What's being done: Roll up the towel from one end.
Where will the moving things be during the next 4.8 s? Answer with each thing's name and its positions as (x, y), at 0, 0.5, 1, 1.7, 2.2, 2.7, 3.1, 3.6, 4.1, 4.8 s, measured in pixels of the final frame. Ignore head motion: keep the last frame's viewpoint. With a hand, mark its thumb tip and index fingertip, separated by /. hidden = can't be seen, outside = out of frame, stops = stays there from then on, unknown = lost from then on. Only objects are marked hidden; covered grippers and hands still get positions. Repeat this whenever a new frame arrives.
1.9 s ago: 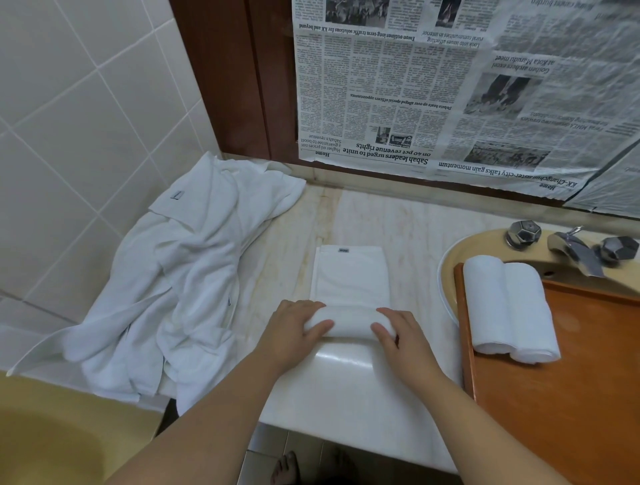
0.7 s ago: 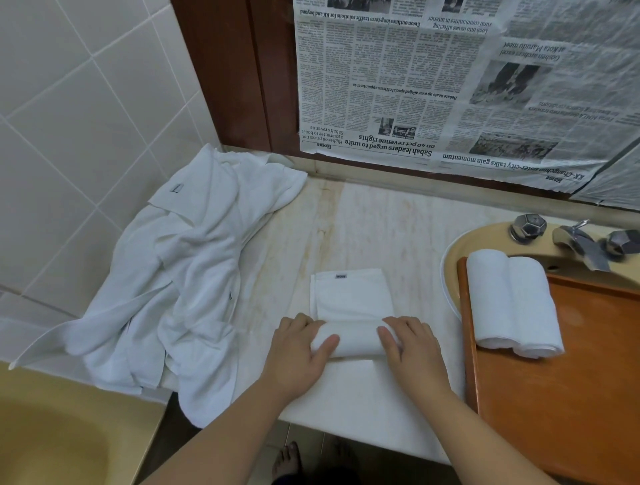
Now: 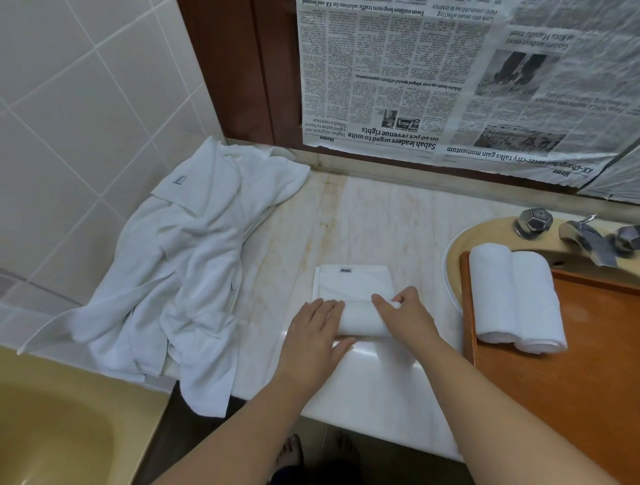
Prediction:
white hand towel: (357, 308) (358, 309) (365, 325) (364, 312) (364, 301) (356, 288) (357, 286) (373, 253) (466, 255) (630, 289)
left hand: (350, 333)/(337, 307) (347, 311)/(342, 299) (339, 299)/(328, 307) (362, 336)/(337, 304) (341, 315)/(340, 287) (353, 308)/(343, 272) (336, 293)/(345, 274) (381, 255)/(351, 252) (458, 217)/(442, 215) (579, 218)/(544, 231)
right hand: (376, 295)/(394, 304) (375, 315)/(382, 315) (384, 306)/(386, 319) (395, 297)/(401, 306) (384, 266)/(388, 282) (358, 310)/(365, 269) (365, 307)/(365, 280) (380, 289)/(396, 269) (430, 261)/(465, 252) (581, 243)/(542, 271)

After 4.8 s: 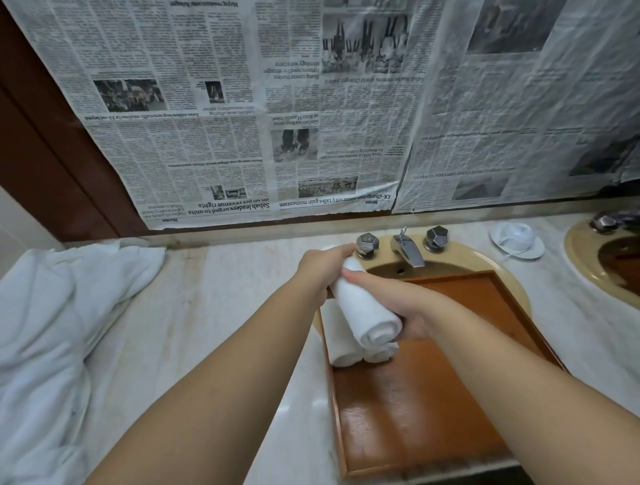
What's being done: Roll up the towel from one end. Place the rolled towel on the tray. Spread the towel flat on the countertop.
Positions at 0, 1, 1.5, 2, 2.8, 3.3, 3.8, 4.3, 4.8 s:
white hand towel: (360, 302) (405, 315) stops
white hand towel: (25, 335) (25, 335) (25, 335) (25, 335) (25, 335) (25, 335) (18, 349) (17, 307) (76, 315)
left hand: (356, 245)/(346, 259) (380, 332)/(371, 300) (379, 335)/(370, 302) (377, 335)/(369, 301) (199, 344)/(183, 319) outside outside outside outside
right hand: (343, 270)/(343, 295) (388, 304)/(410, 304) (391, 301)/(404, 307) (395, 302)/(406, 305) (236, 322)/(248, 288) outside outside/(18, 336) outside outside

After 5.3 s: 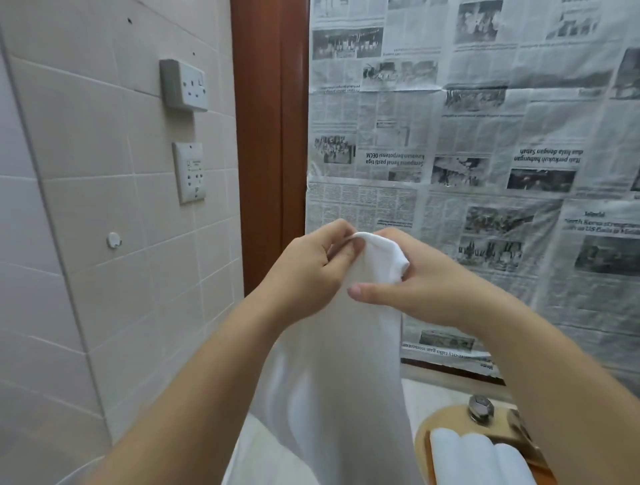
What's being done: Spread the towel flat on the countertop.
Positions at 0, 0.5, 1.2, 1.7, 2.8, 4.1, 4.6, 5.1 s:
white hand towel: (345, 375) (335, 381) outside outside outside outside outside outside
left hand: (356, 238)/(355, 253) (335, 281)/(292, 278) outside (301, 441)/(288, 433) (314, 356)/(298, 356) (293, 413)/(288, 413) (305, 383)/(309, 385) (313, 363)/(308, 360)
right hand: (355, 287)/(360, 260) (398, 252)/(421, 266) outside (446, 444)/(467, 452) (579, 413)/(577, 413) (410, 438)/(408, 435) (410, 412)/(409, 410) (402, 384)/(409, 388)

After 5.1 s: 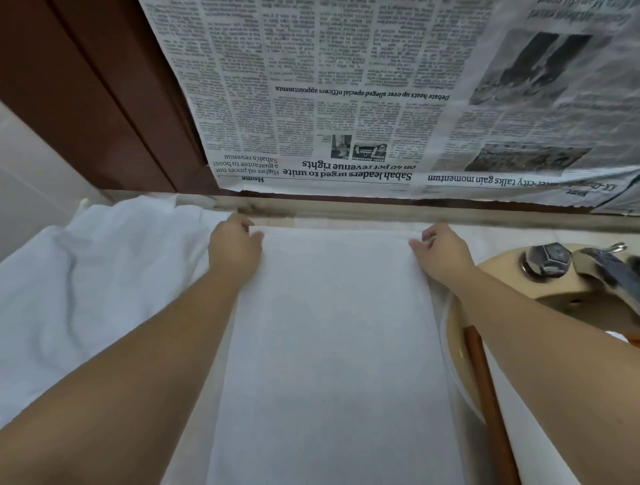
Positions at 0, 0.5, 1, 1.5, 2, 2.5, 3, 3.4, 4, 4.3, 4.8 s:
white hand towel: (338, 385) (354, 370) (331, 401) (307, 424) (300, 405) (321, 410) (323, 423) (319, 413) (317, 408) (318, 416) (303, 443)
left hand: (257, 231)/(248, 226) (286, 248)/(268, 247) (465, 396)/(416, 392) (382, 391)/(394, 425) (249, 385)/(265, 415) (275, 405)/(269, 403) (281, 430)/(280, 448) (252, 422)/(261, 446) (248, 412)/(254, 438) (257, 421)/(256, 440) outside
right hand: (413, 238)/(423, 239) (412, 232)/(422, 235) (414, 235)/(420, 238) (392, 226)/(395, 222) (288, 225)/(290, 223) (314, 259)/(316, 245) (320, 243)/(330, 244) (322, 230)/(327, 237) (329, 237)/(321, 237) (308, 256)/(320, 256) (314, 258)/(323, 258)

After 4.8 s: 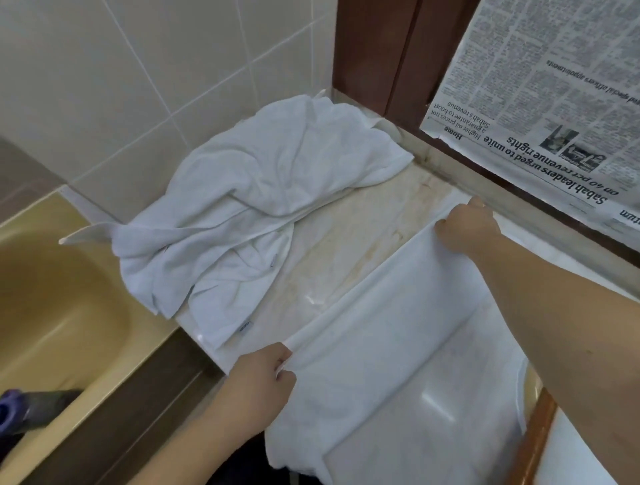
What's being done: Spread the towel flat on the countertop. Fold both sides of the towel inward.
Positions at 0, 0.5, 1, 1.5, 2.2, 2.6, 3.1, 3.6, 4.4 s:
white hand towel: (375, 330) (359, 340) (371, 329) (378, 320) (379, 318) (389, 327) (412, 318) (415, 319) (414, 333)
left hand: (279, 370)/(293, 374) (206, 403)/(215, 416) (276, 370)/(264, 354) (395, 368)/(352, 300) (409, 369)/(355, 293) (419, 370)/(376, 300) (424, 394)/(400, 324) (435, 387)/(410, 318) (334, 421)/(346, 378)
right hand: (454, 223)/(460, 228) (457, 222)/(461, 224) (440, 230)/(458, 222) (359, 339)/(349, 301) (441, 232)/(453, 209) (394, 279)/(409, 248) (435, 245)/(445, 218) (409, 282)/(423, 253) (371, 432)/(379, 409)

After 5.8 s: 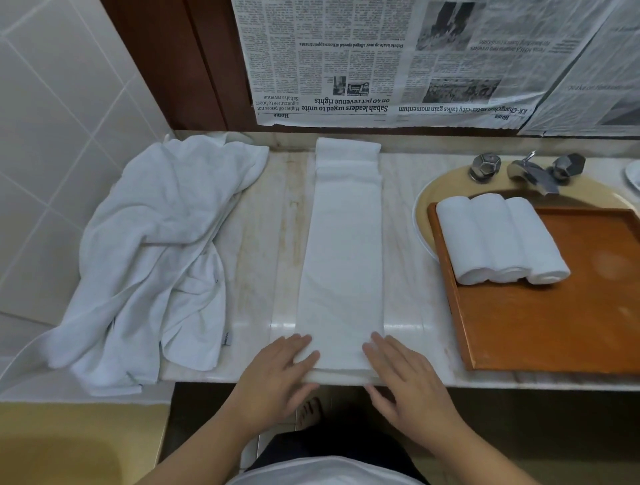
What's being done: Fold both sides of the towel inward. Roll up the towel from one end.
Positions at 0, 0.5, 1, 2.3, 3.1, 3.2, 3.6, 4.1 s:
left hand: (312, 382)/(314, 354) (306, 373)/(312, 360) (305, 360)/(315, 349) (313, 364)/(317, 350) (312, 367)/(333, 344) (321, 364)/(335, 343) (334, 337)/(336, 332) (324, 338)/(331, 329)
right hand: (370, 391)/(367, 354) (386, 381)/(380, 368) (385, 380)/(376, 363) (381, 370)/(374, 350) (386, 379)/(361, 349) (375, 377)/(358, 349) (376, 348)/(363, 333) (378, 358)/(366, 332)

